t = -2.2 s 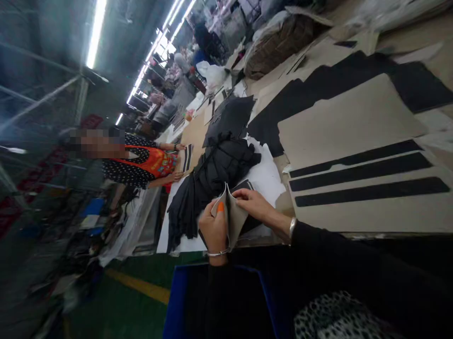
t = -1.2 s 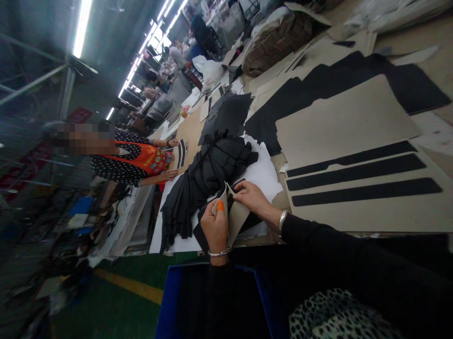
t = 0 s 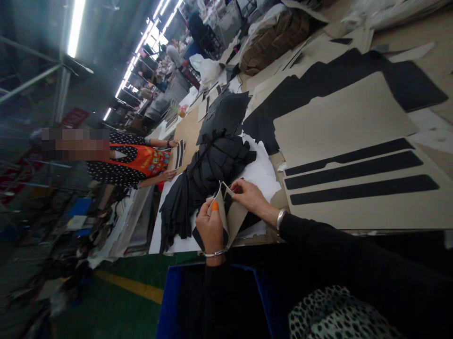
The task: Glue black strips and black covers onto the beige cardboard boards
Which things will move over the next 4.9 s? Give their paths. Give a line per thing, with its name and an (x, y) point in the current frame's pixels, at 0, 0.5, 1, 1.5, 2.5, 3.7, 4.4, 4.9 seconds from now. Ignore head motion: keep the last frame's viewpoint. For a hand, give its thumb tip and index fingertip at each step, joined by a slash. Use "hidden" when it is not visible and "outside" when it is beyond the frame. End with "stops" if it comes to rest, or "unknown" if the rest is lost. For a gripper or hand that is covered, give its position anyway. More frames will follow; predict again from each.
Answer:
beige board with black cover and one strip: (216, 207) (217, 208) (219, 207) (220, 208) (218, 208) (218, 207) (220, 214) (227, 233)
beige board with black strips: (236, 217) (237, 217) (237, 218) (238, 218) (236, 217) (236, 221) (236, 225) (236, 240)
left hand: (216, 204)/(215, 200) (217, 205)/(216, 200) (218, 204)/(217, 199) (219, 204)/(219, 199) (215, 203)/(214, 199) (223, 204)/(220, 197) (226, 202)/(215, 191) (230, 200)/(223, 189)
right hand: (235, 197)/(231, 191) (228, 196)/(229, 199) (229, 196)/(229, 200) (226, 196)/(227, 199) (231, 194)/(231, 198) (226, 193)/(226, 197) (222, 194)/(222, 199) (224, 187)/(225, 200)

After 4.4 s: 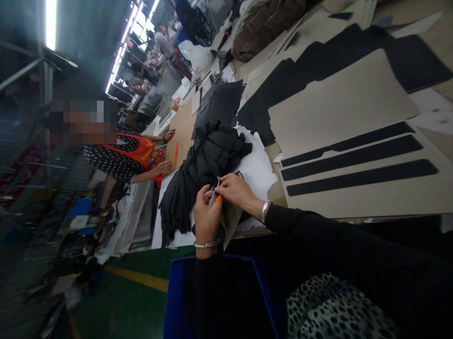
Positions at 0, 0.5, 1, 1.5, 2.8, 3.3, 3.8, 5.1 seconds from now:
beige board with black cover and one strip: (216, 209) (223, 227) (221, 227) (223, 225) (218, 205) (216, 205) stops
beige board with black strips: (232, 218) (233, 234) (237, 238) (232, 248) (214, 227) (222, 219) (234, 208) (234, 208)
beige board with black cover and two strips: (363, 179) (363, 179) (363, 179) (363, 179) (363, 179) (363, 179) (363, 179) (345, 179)
left hand: (221, 197)/(210, 186) (225, 194)/(218, 184) (191, 254)/(186, 251) (211, 260)/(197, 258) unknown
right hand: (217, 188)/(217, 193) (219, 182)/(220, 194) (247, 206)/(245, 204) (242, 209)/(240, 200) (241, 196)/(237, 179) (279, 223)/(271, 209) (393, 177)/(389, 152) outside

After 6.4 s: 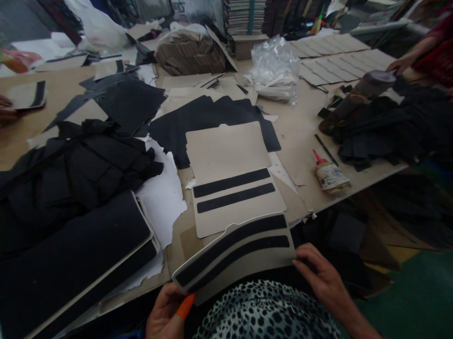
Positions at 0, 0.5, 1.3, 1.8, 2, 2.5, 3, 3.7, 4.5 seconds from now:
beige board with black cover and two strips: (237, 254) (239, 216) (192, 242) (126, 289) (146, 295) (225, 196) (251, 190) (237, 199) (234, 194)
left hand: (195, 304)/(186, 294) (196, 247)/(186, 236) (103, 326)/(68, 315) unknown
right hand: (296, 262)/(294, 264) (294, 223)/(293, 219) (268, 234)/(266, 221) outside outside/(135, 326) (212, 298)/(232, 212) (276, 193)/(259, 185) (269, 200)/(270, 191) (280, 207)/(277, 195)

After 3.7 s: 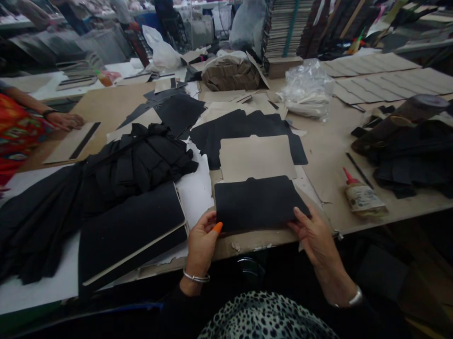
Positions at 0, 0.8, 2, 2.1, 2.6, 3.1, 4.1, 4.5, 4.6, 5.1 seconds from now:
beige board with black cover and one strip: (131, 233) (131, 233) (131, 233) (131, 233) (131, 231) (132, 230) (124, 229) (125, 220) stops
left hand: (225, 222)/(219, 212) (222, 215)/(217, 206) (213, 245)/(212, 229) (186, 259)/(185, 244) (163, 236)/(161, 225) (176, 229)/(173, 214) (153, 218)/(156, 208) (136, 213)/(140, 208) (133, 211)/(136, 207) (112, 211)/(114, 208)
right hand: (294, 208)/(294, 199) (304, 217)/(301, 205) (268, 224)/(267, 208) (242, 232)/(239, 219) (184, 224)/(189, 219) (183, 222)/(184, 223) (179, 219)/(177, 221) (182, 218)/(180, 221) stops

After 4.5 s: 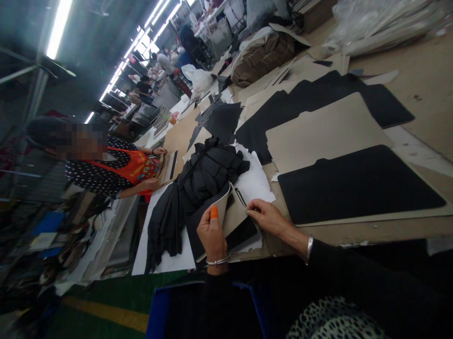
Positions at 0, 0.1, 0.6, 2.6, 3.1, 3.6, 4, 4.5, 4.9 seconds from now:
beige board with black cover and one strip: (209, 215) (208, 214) (208, 213) (167, 229) (157, 241) (142, 257) (126, 275) (167, 256) (303, 212)
left hand: (215, 208)/(216, 205) (212, 208)/(213, 204) (201, 208)/(201, 206) (135, 252)/(143, 239) unknown
right hand: (249, 211)/(248, 213) (249, 211)/(248, 213) (250, 211)/(248, 213) (251, 213)/(250, 214) (251, 212)/(250, 215) (249, 214)/(251, 211) (229, 300)/(220, 261) (260, 282)/(257, 259) (416, 246)/(400, 234)

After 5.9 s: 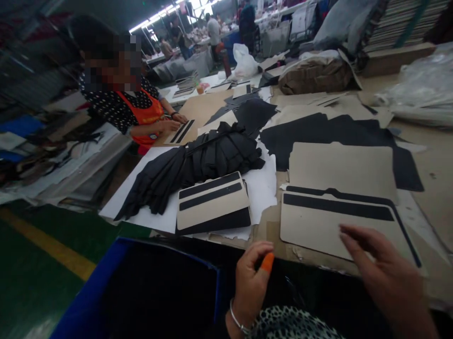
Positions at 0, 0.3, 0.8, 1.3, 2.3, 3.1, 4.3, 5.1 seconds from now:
long black strip: (210, 196) (210, 196) (210, 196) (196, 197) (182, 198) (109, 220) hidden hidden
left hand: (273, 256)/(274, 248) (226, 222)/(227, 217) (236, 213)/(239, 207) (235, 215)/(235, 209) (235, 213)/(235, 209) (237, 217)/(236, 211) (232, 215)/(235, 210) (292, 220)/(291, 208)
right hand: (344, 243)/(342, 231) (250, 205)/(250, 199) (241, 191)/(237, 183) (240, 190)/(237, 187) (234, 179)/(231, 182) (178, 170)/(181, 174) unknown

